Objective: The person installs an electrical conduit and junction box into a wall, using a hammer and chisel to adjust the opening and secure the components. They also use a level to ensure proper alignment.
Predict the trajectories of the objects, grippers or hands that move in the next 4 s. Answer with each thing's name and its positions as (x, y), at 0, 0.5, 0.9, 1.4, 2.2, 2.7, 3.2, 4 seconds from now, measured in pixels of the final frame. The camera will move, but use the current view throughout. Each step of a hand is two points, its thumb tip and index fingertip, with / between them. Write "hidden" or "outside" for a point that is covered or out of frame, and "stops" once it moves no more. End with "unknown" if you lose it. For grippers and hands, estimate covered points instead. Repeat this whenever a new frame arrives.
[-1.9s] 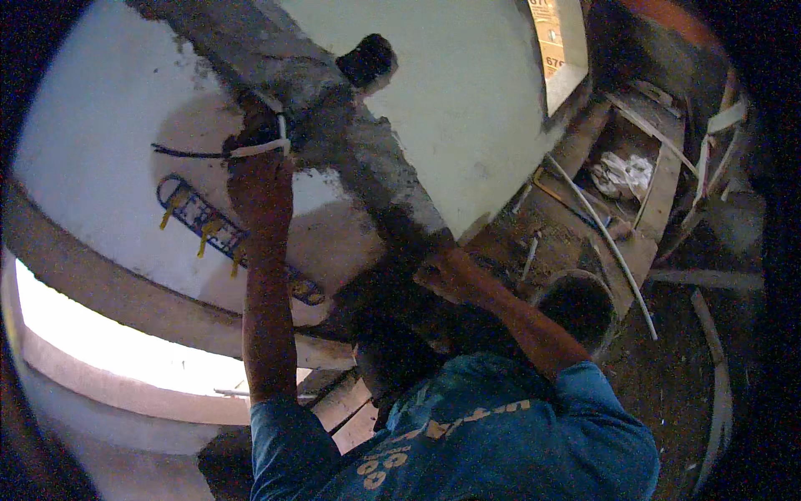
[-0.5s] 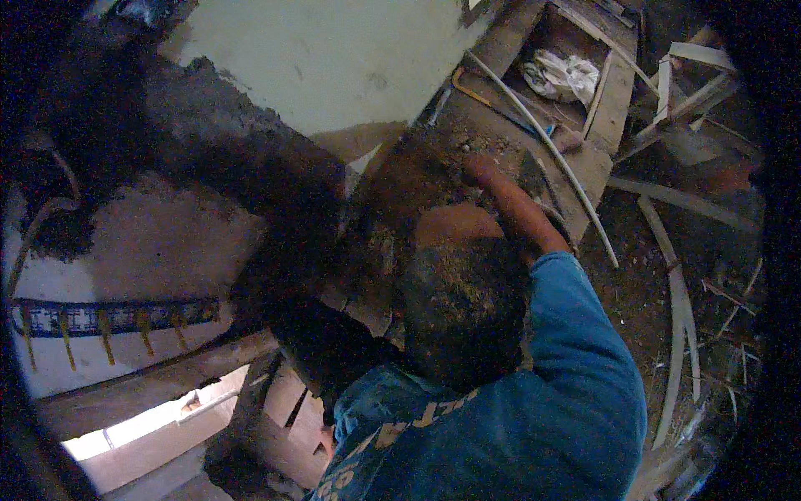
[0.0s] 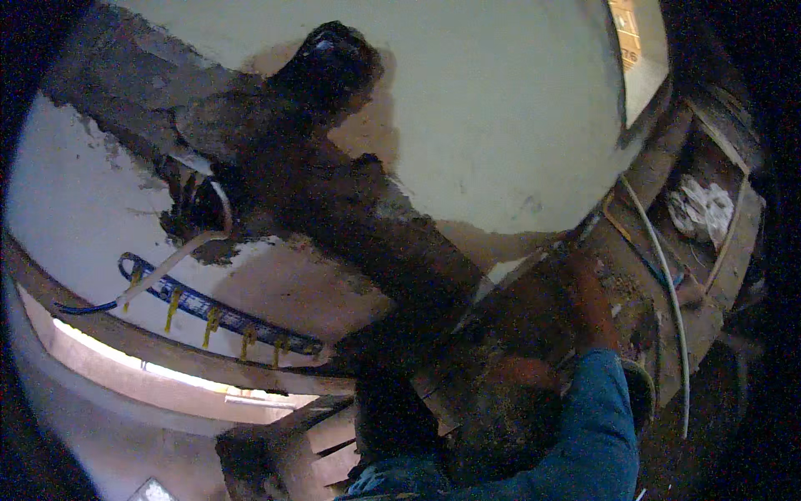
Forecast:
short white conduit piece: hidden (590, 234) (544, 161) (286, 137) (267, 140) stops
left hand: (351, 469)/(349, 471) (364, 464)/(364, 467) (371, 400)/(366, 394) (303, 255)/(266, 214) (310, 219)/(251, 184) (322, 202)/(253, 179) (322, 205)/(254, 178) (316, 201)/(260, 174)
right hand: (565, 256)/(570, 247) (581, 253)/(585, 243) (550, 208)/(550, 186) (376, 100)/(351, 85) (330, 104)/(300, 84) (331, 106)/(305, 88) (341, 102)/(308, 85) (327, 104)/(308, 90)

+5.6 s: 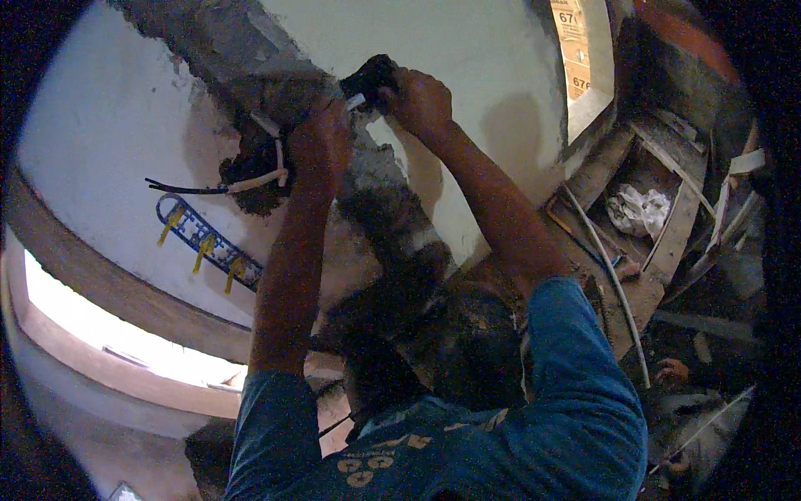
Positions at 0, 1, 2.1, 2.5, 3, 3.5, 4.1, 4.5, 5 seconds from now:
short white conduit piece: (352, 103) (355, 106) (356, 103) (358, 104) (418, 116) hidden hidden hidden hidden
left hand: (341, 114)/(337, 114) (342, 122)/(341, 105) (343, 123)/(342, 105) (342, 123)/(341, 106) (393, 153)/(400, 125) (402, 302)/(403, 282) (336, 349)/(332, 341) (347, 402)/(343, 399) (372, 408)/(364, 401)
right hand: (381, 95)/(393, 85) (405, 91)/(411, 78) (403, 90)/(410, 80) (402, 88)/(409, 81) (405, 90)/(410, 79) (392, 84)/(399, 70) (402, 86)/(409, 78) stops

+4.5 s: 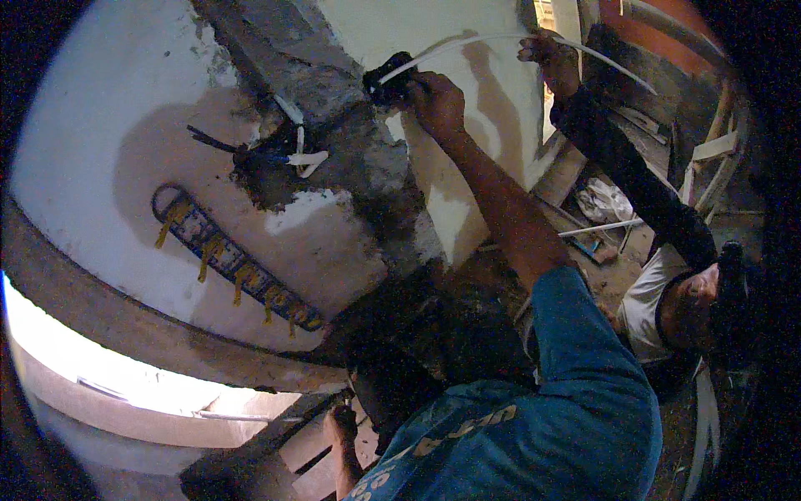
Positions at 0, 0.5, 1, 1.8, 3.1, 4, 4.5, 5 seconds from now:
black junction box: (392, 79) (392, 79) (391, 79) (389, 75) (414, 56) stops
left hand: (351, 413)/(346, 411) (376, 416)/(365, 411) (357, 401)/(351, 393) (368, 367)/(362, 357) (386, 374)/(381, 361) (278, 222)/(256, 196) (272, 199)/(262, 173) (279, 186)/(270, 152)
right hand: (407, 87)/(415, 79) (408, 86)/(415, 80) (407, 95)/(413, 86) (380, 100)/(379, 78) (329, 160)/(320, 143) (314, 165)/(312, 155) (305, 180)/(309, 172) (321, 160)/(325, 152)

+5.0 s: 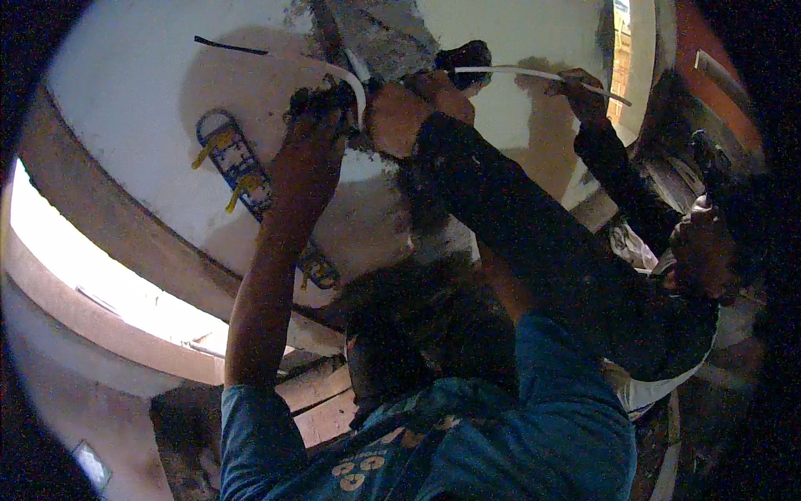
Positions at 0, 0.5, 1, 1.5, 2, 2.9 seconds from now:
long white cable: (482, 69) (486, 65) (451, 75) (444, 74) (447, 73) (429, 84)
left hand: (336, 140)/(335, 111) (348, 128)/(346, 113) (345, 133)/(347, 110) (345, 141)/(345, 121) (329, 151)/(330, 134) (312, 179)/(313, 172)
right hand: (373, 129)/(377, 125) (386, 122)/(390, 125) (379, 135)/(372, 133) (363, 169)/(350, 156) (346, 157)/(336, 142) (383, 128)/(382, 109)

